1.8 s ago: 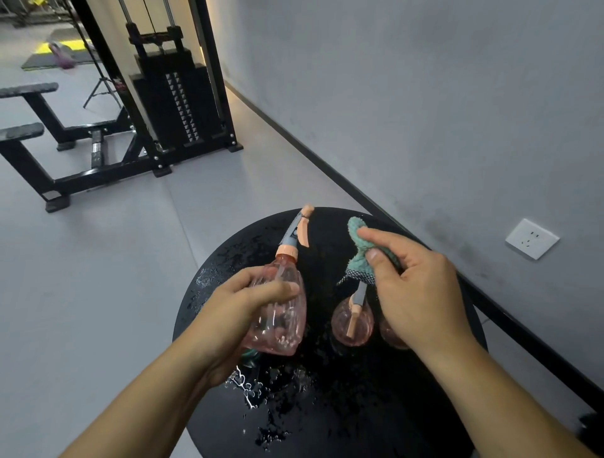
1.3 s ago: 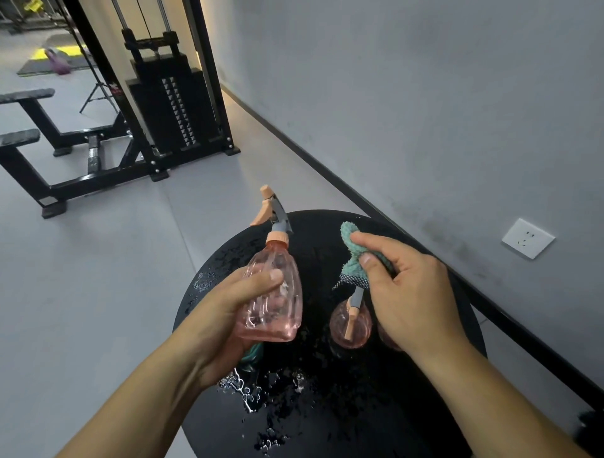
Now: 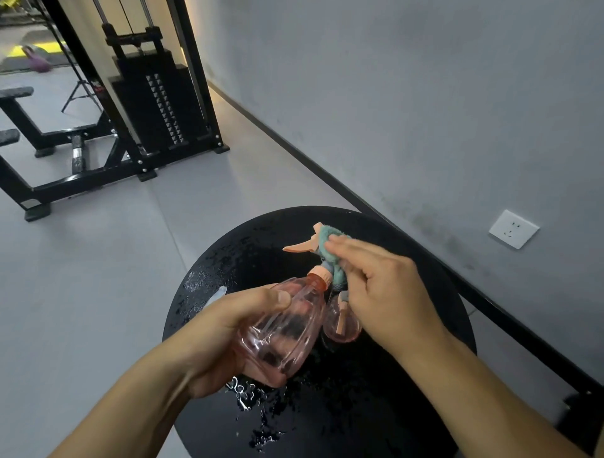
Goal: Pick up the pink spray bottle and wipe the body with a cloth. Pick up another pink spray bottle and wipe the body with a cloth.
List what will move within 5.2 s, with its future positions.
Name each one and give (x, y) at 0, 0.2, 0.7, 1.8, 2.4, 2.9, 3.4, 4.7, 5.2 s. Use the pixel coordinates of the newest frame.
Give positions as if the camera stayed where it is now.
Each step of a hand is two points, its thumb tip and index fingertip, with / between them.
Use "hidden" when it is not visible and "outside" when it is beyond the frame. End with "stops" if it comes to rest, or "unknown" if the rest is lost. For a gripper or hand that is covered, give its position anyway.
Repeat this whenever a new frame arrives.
pink spray bottle with peach trigger: (296, 316) (296, 318) (300, 322) (293, 316) (298, 322) (295, 326) (284, 330) (279, 330) (288, 345)
teal cleaning cloth: (330, 253) (319, 253) (328, 252) (323, 261) (329, 261) (342, 280) (350, 297) (378, 289) (398, 289)
left hand: (288, 305)/(314, 287) (292, 304)/(317, 290) (296, 309)/(318, 299) (291, 306)/(307, 287) (301, 321)/(309, 295) (310, 350)/(298, 318) (300, 353)/(283, 319) (305, 326)/(266, 281) (322, 295)/(333, 280)
right hand: (352, 266)/(329, 236) (340, 273)/(315, 244) (346, 266)/(325, 236) (338, 270)/(320, 249) (342, 274)/(326, 252) (350, 286)/(337, 266) (362, 300)/(343, 288) (387, 293)/(375, 275) (408, 292)/(395, 272)

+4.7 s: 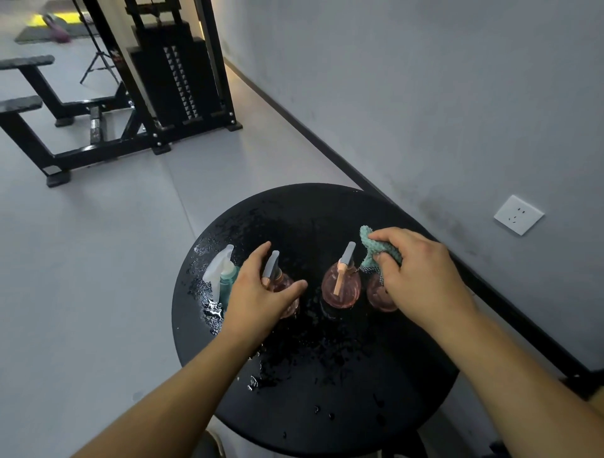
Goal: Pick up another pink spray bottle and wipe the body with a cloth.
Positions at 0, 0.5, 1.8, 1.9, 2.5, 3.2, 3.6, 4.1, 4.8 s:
pink spray bottle with peach trigger: (342, 281) (342, 281) (348, 288) (350, 287) (343, 258) (315, 259) (311, 258) (304, 243) (312, 239)
teal cleaning cloth: (374, 249) (393, 250) (403, 249) (403, 248) (376, 237) (330, 243) (321, 240) (326, 238) (329, 229)
left hand: (304, 282)/(271, 240) (322, 256)/(334, 244) (357, 277)/(351, 269) (358, 273)/(358, 266) (326, 220)/(329, 224) (301, 215)/(308, 224) (295, 214)/(302, 225) (282, 206)/(289, 223) (292, 208)/(298, 224)
right hand: (383, 253)/(372, 236) (402, 253)/(391, 234) (412, 253)/(401, 233) (413, 252)/(402, 233) (389, 244)/(375, 225) (348, 271)/(325, 239) (342, 269)/(317, 238) (348, 278)/(326, 239) (351, 264)/(330, 230)

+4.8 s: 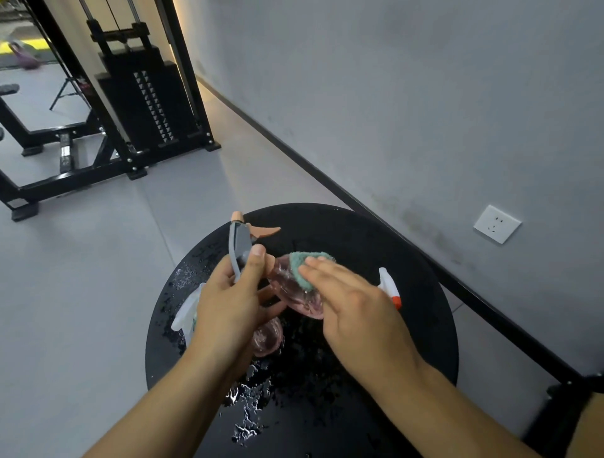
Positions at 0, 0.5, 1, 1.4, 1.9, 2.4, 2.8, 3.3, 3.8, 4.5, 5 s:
pink spray bottle with peach trigger: (286, 279) (286, 276) (288, 278) (292, 277) (284, 275) (282, 280) (280, 274) (275, 270) (270, 275) (284, 283) (292, 285)
teal cleaning cloth: (303, 267) (312, 264) (304, 265) (309, 261) (306, 263) (293, 267) (303, 262) (303, 259) (297, 265) (298, 267) (291, 272)
left hand: (262, 248)/(271, 263) (251, 248)/(260, 257) (255, 249)/(264, 254) (260, 249)/(269, 256) (252, 245)/(263, 252) (252, 247)/(263, 259) (244, 243)/(256, 251) (234, 239)/(250, 252) (247, 245)/(251, 251) (260, 256)/(279, 269) (271, 264)/(287, 267)
right hand: (329, 303)/(304, 269) (332, 294)/(310, 260) (327, 302)/(303, 269) (331, 298)/(309, 260) (326, 299)/(304, 263) (322, 296)/(295, 264) (327, 293)/(303, 261) (327, 292)/(305, 261) (320, 294)/(299, 263) (323, 304)/(296, 267) (314, 307)/(290, 273)

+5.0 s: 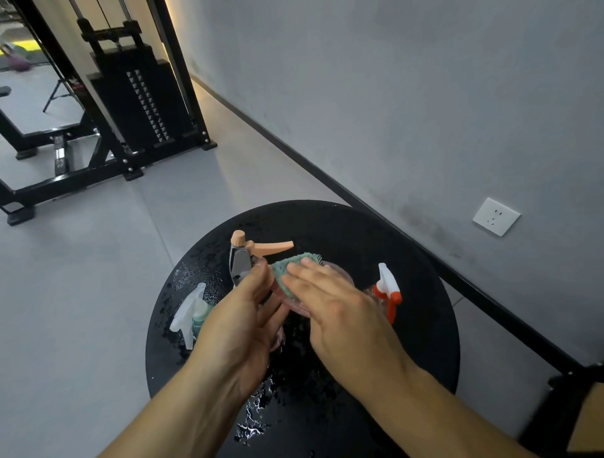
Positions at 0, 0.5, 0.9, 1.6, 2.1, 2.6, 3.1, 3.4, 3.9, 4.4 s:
pink spray bottle with peach trigger: (291, 283) (284, 276) (282, 271) (277, 268) (286, 275) (294, 287) (285, 272) (284, 272) stops
teal cleaning cloth: (290, 270) (311, 260) (312, 257) (308, 256) (309, 258) (299, 268) (316, 253) (313, 253) (312, 253) (306, 256)
left hand: (269, 262)/(285, 265) (254, 259)/(267, 261) (248, 256)/(260, 259) (242, 255)/(255, 254) (254, 259)/(269, 257) (268, 272)/(283, 266) (247, 259)/(261, 255) (246, 258)/(261, 255) (249, 257)/(264, 255) (245, 240)/(252, 254)
right hand: (313, 304)/(288, 271) (330, 304)/(309, 261) (327, 295)/(309, 257) (327, 297)/(307, 261) (330, 306)/(312, 264) (316, 303)/(293, 267) (334, 282)/(315, 248) (331, 287)/(309, 255) (333, 276)/(311, 251) (329, 280)/(309, 253)

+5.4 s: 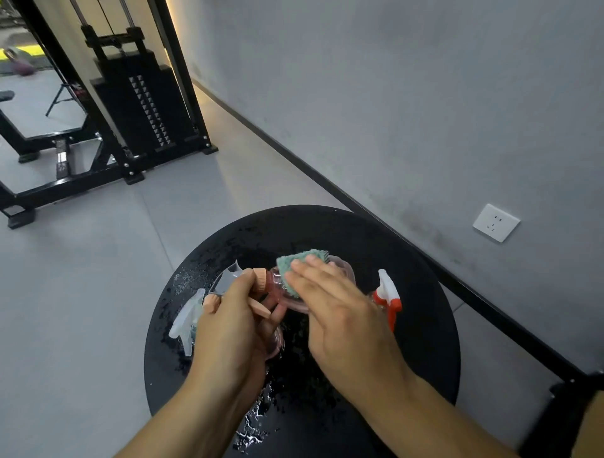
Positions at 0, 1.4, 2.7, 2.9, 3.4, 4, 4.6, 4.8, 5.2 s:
pink spray bottle with peach trigger: (287, 283) (281, 276) (290, 288) (286, 281) (282, 279) (275, 276) (272, 276) (269, 274) (268, 289)
teal cleaning cloth: (295, 268) (307, 263) (299, 271) (302, 265) (310, 263) (305, 260) (302, 260) (297, 262) (296, 270)
left hand: (260, 274)/(273, 282) (244, 262)/(257, 273) (259, 265)/(275, 272) (251, 260)/(263, 262) (242, 257)/(256, 259) (226, 254)/(240, 252) (222, 253)/(239, 250) (224, 249)/(243, 253) (237, 260)/(230, 273)
right hand: (313, 305)/(292, 266) (323, 296)/(305, 261) (313, 306)/(293, 267) (323, 302)/(303, 261) (325, 313)/(308, 268) (327, 302)/(309, 263) (323, 289)/(304, 258) (319, 291)/(300, 259) (318, 291)/(298, 260)

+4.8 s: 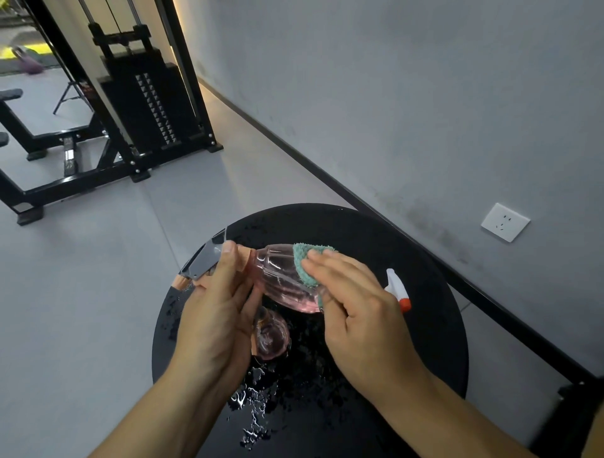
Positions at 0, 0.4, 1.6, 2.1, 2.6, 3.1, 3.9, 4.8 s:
pink spray bottle with peach trigger: (278, 272) (277, 287) (271, 289) (271, 285) (281, 291) (284, 286) (281, 269) (286, 278)
teal cleaning cloth: (307, 261) (305, 268) (294, 278) (298, 275) (300, 277) (293, 275) (317, 254) (285, 268)
left hand: (234, 247)/(252, 251) (246, 258)/(239, 271) (243, 255)/(253, 267) (240, 262)/(248, 277) (261, 272)/(265, 286) (261, 265)/(267, 277) (244, 254)/(252, 268) (260, 259)/(271, 279)
right hand: (328, 290)/(310, 258) (327, 290)/(307, 258) (312, 308)/(292, 277) (318, 304)/(296, 273) (316, 311)/(293, 275) (317, 315)/(290, 275) (334, 294)/(318, 257) (313, 302)/(283, 271)

